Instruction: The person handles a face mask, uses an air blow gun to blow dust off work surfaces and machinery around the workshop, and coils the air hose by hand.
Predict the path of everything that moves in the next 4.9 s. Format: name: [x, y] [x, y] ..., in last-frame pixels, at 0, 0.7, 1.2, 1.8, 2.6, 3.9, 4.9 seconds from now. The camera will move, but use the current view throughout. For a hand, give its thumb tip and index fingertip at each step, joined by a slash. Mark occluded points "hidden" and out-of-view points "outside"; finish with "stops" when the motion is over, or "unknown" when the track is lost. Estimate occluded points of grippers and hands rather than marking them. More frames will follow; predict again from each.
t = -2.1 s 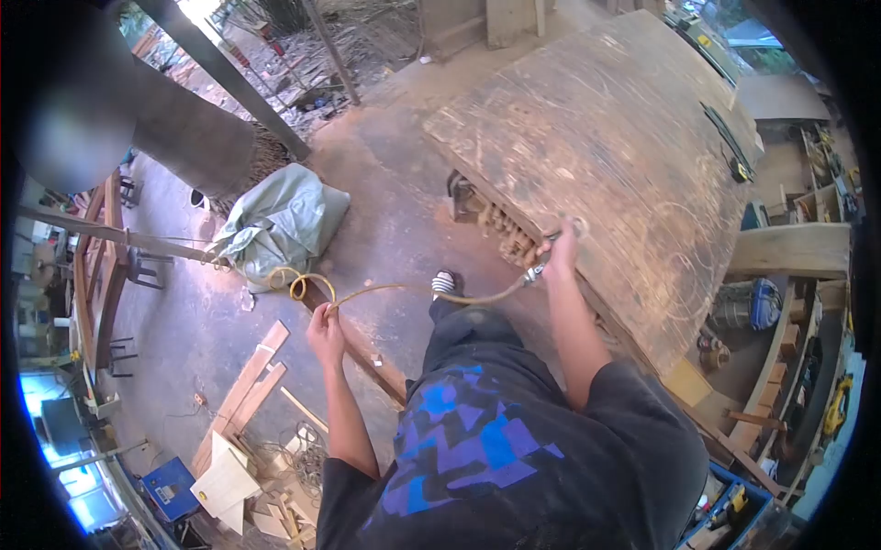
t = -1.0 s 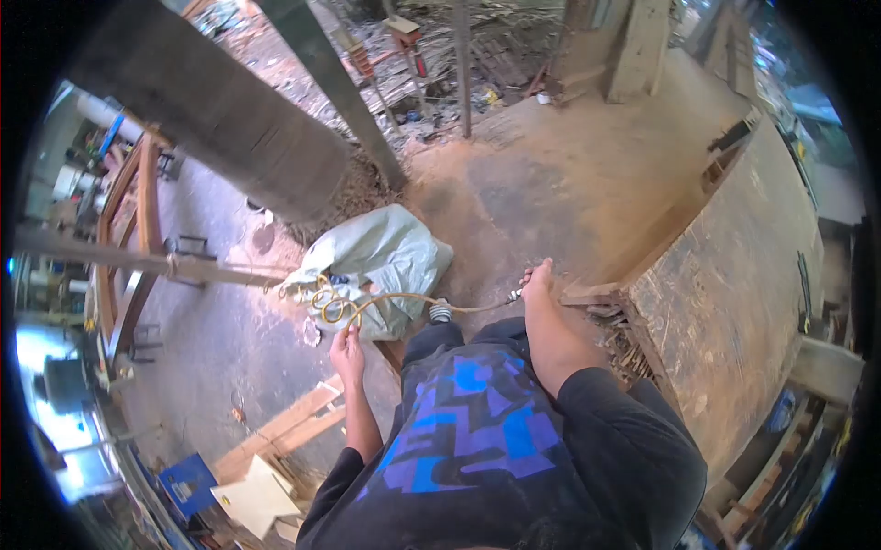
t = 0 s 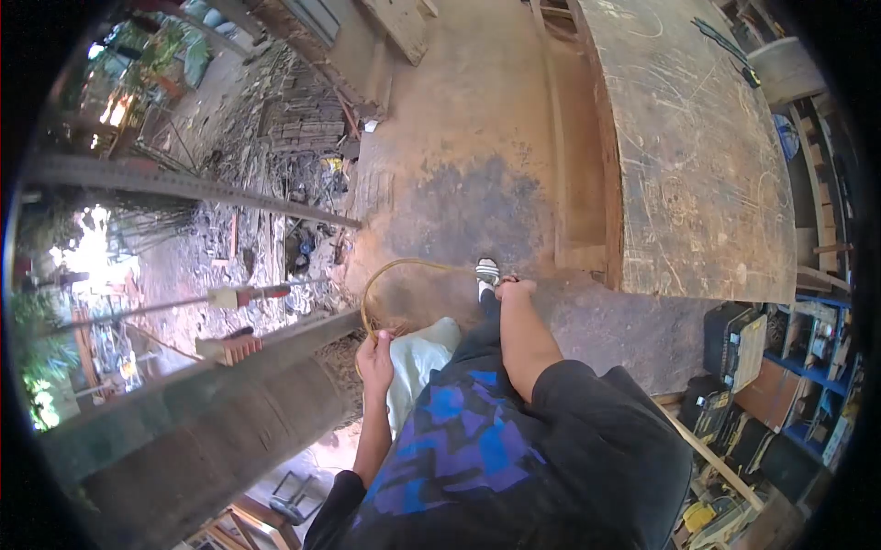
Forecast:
metal air blow gun: [509, 282] [616, 114] [644, 23] outside [671, 26] [488, 136] [367, 177]
yellow coiled air hose: [390, 265] [423, 141] [512, 63] [499, 38] [525, 34] [340, 151] [352, 214]
left hand: [382, 332]/[391, 334] [347, 192]/[349, 206] [371, 178]/[382, 187] [409, 165]/[408, 170] [411, 55]/[405, 62] [303, 124]/[302, 131] [309, 194]/[306, 199]
right hand: [531, 286]/[518, 277] [636, 97]/[612, 102] [653, 6]/[633, 13] outside [677, 20]/[663, 32] [502, 121]/[490, 129] [364, 183]/[366, 181]

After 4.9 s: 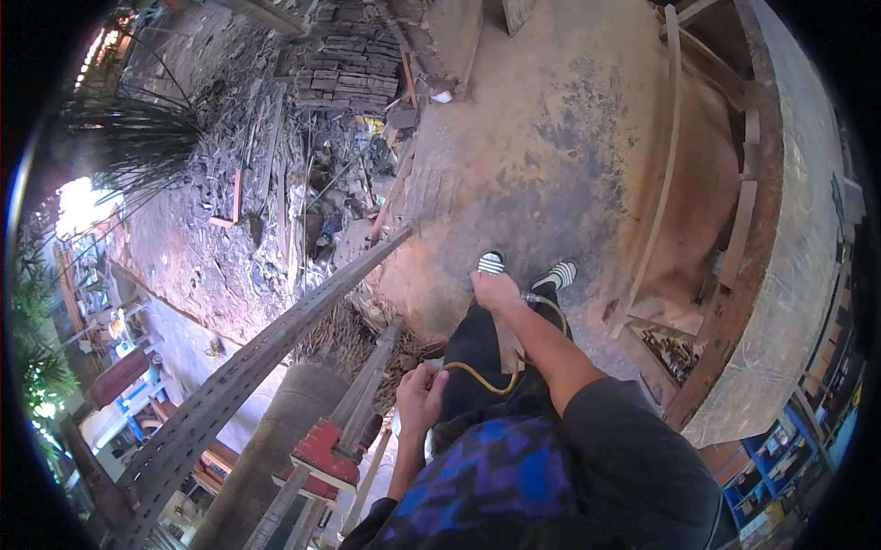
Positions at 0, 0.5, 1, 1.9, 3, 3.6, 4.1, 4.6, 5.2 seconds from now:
metal air blow gun: [485, 276] [568, 191] [581, 309] [532, 219] [643, 276] [650, 207] [615, 152] [637, 271] [684, 162]
yellow coiled air hose: [493, 389] [539, 365] [490, 326] [433, 256] [589, 234] [605, 150] [539, 89] [587, 162] [629, 98]
left hand: [446, 375]/[438, 375] [490, 364]/[479, 361] [466, 350]/[460, 357] [413, 316]/[413, 324] [602, 271]/[584, 257] [599, 164]/[579, 175] [484, 47]/[472, 61] [562, 88]/[545, 89] [603, 74]/[591, 81]
right hand: [481, 287]/[482, 280] [565, 191]/[577, 189] [604, 303]/[592, 302] [554, 210]/[541, 209] [657, 281]/[655, 270] [664, 213]/[659, 204] [635, 155]/[625, 151] [656, 275]/[649, 268] [700, 170]/[693, 161]

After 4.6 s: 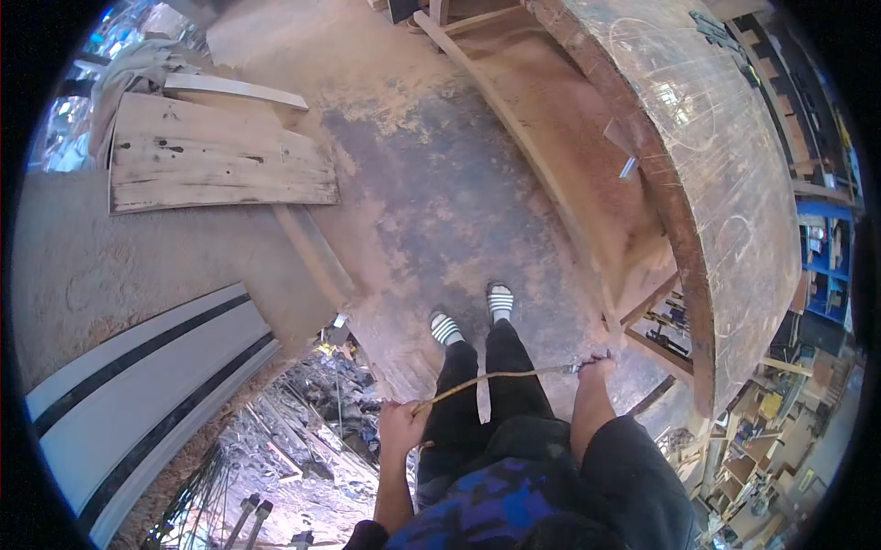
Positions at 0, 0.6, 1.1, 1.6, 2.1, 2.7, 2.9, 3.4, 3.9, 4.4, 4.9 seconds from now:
metal air blow gun: [592, 362] [565, 239] [538, 224] [449, 266] [378, 256] [400, 120] [392, 99] [476, 131] [408, 68] [335, 74] [439, 47]
yellow coiled air hose: [489, 375] [473, 307] [453, 286] [375, 341] [307, 338] [349, 200] [329, 156] [371, 141] [315, 108] [261, 129] [362, 72]
left hand: [425, 407]/[416, 416] [437, 376]/[436, 393] [441, 361]/[442, 384] [388, 406]/[405, 428] [341, 386]/[358, 412] [360, 251]/[384, 283] [326, 182]/[350, 210] [315, 126]/[323, 157] [273, 131]/[275, 158] [236, 161]/[242, 185] [309, 83]/[316, 112]
right hand: [609, 350]/[600, 349] [584, 224]/[571, 226] [554, 199]/[539, 205] [461, 239]/[449, 248] [385, 231]/[375, 240] [403, 104]/[396, 114] [396, 85]/[388, 94] [487, 115]/[475, 121] [422, 54]/[411, 58] [346, 57]/[336, 67] [453, 34]/[441, 40]

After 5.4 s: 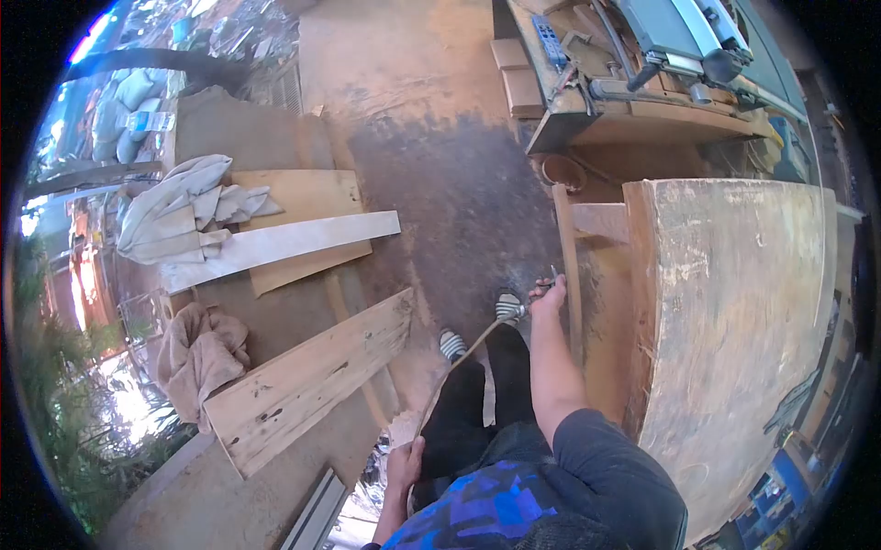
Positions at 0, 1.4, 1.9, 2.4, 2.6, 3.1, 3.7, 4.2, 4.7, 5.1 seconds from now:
metal air blow gun: [542, 287] [494, 252] [481, 213] [507, 201] [484, 190] [550, 290] [649, 296] [776, 296] [789, 278] [803, 293]
yellow coiled air hose: [456, 364] [386, 318] [388, 279] [410, 258] [385, 258] [382, 353] [454, 386] [608, 396] [633, 378] [639, 381]
left hand: [421, 439]/[419, 451] [324, 375]/[333, 380] [346, 338]/[355, 358] [367, 314]/[371, 342] [351, 323]/[360, 344] [331, 369]/[332, 385] [374, 418]/[371, 419] [532, 423]/[511, 418] [565, 396]/[538, 394] [584, 391]/[552, 389]
right hand: [565, 277]/[550, 279] [522, 236]/[512, 234] [512, 195]/[488, 201] [539, 191]/[514, 193] [518, 178]/[494, 182] [594, 275]/[551, 280] [657, 281]/[625, 273] [790, 285]/[757, 290] [795, 259]/[770, 272] [814, 277]/[785, 287]

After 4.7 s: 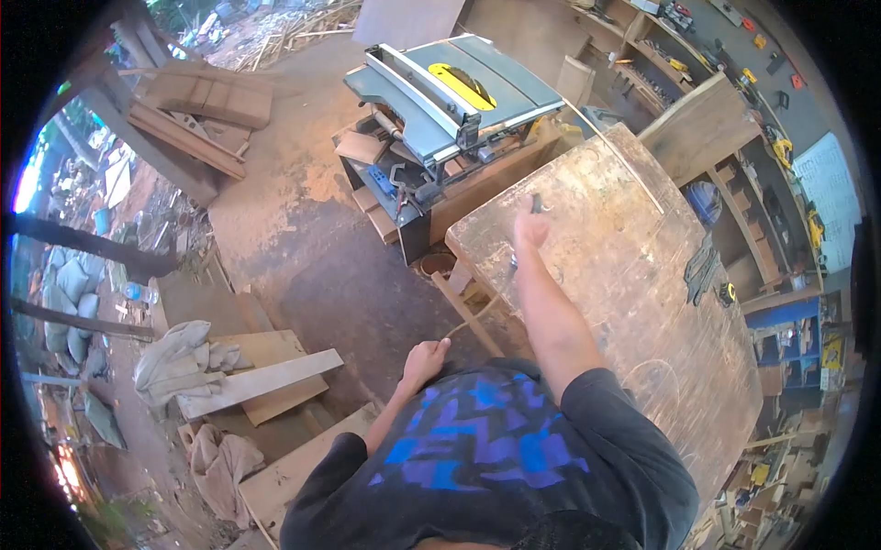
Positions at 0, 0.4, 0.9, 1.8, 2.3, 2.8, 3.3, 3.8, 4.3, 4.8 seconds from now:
metal air blow gun: [535, 208] [546, 205] [509, 194] [488, 191] [548, 191] [563, 203] [586, 221] [575, 196] [314, 170] [253, 144]
yellow coiled air hose: [479, 313] [479, 310] [487, 313] [484, 312] [489, 301] [520, 310] [518, 325] [514, 323] [347, 375] [276, 381]
left hand: [448, 341]/[441, 356] [455, 333]/[446, 349] [463, 328]/[451, 345] [465, 325]/[454, 341] [465, 319]/[454, 336] [484, 338]/[473, 353] [483, 359]/[472, 372] [469, 361]/[460, 375] [407, 480]/[401, 484] [400, 514]/[387, 517]
right hand: [524, 197]/[527, 215] [539, 192]/[538, 213] [502, 187]/[511, 205] [486, 187]/[499, 202] [542, 184]/[544, 201] [554, 196]/[551, 213] [581, 207]/[569, 219] [575, 186]/[556, 203] [300, 156]/[296, 187] [243, 117]/[244, 139]

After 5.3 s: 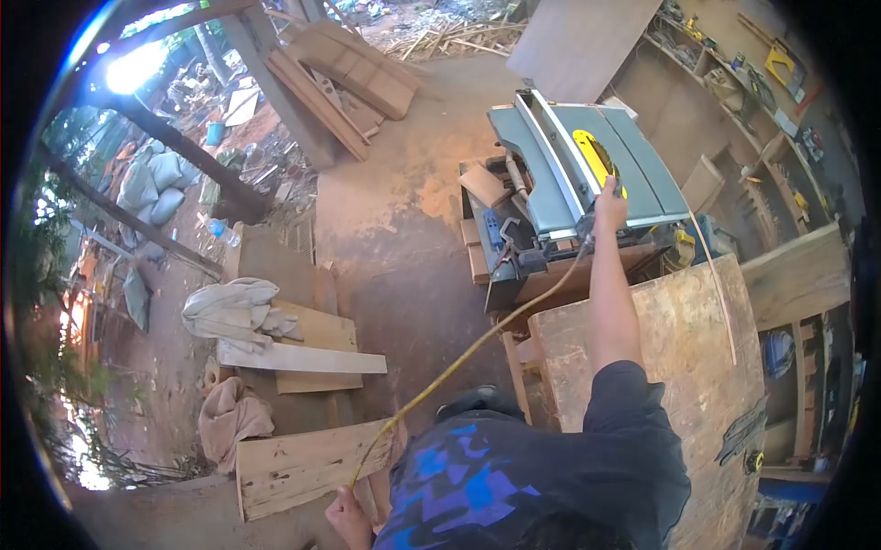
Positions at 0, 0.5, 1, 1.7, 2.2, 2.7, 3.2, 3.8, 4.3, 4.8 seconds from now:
metal air blow gun: [613, 188] [578, 149] [643, 157] [691, 267] [588, 226] [499, 286] [482, 279] [362, 306] [323, 403] [322, 416]
yellow coiled air hose: [465, 357] [486, 341] [520, 347] [535, 375] [461, 428] [378, 413] [367, 398] [366, 402] [366, 453] [365, 468]
left hand: [340, 486]/[359, 508] [386, 480]/[400, 507] [404, 474]/[410, 503] [402, 482]/[408, 509] [380, 489]/[386, 517] [335, 501]/[347, 523] [311, 487]/[319, 509] [327, 473]/[339, 496] [320, 484]/[332, 502] [324, 498]/[336, 514]
right hand: [610, 177]/[604, 194] [573, 139]/[576, 156] [639, 147]/[638, 168] [699, 252]/[683, 262] [582, 216]/[583, 231] [509, 269]/[492, 285] [517, 264]/[493, 267] [359, 309]/[371, 307] [327, 398]/[327, 393] [326, 412]/[323, 405]

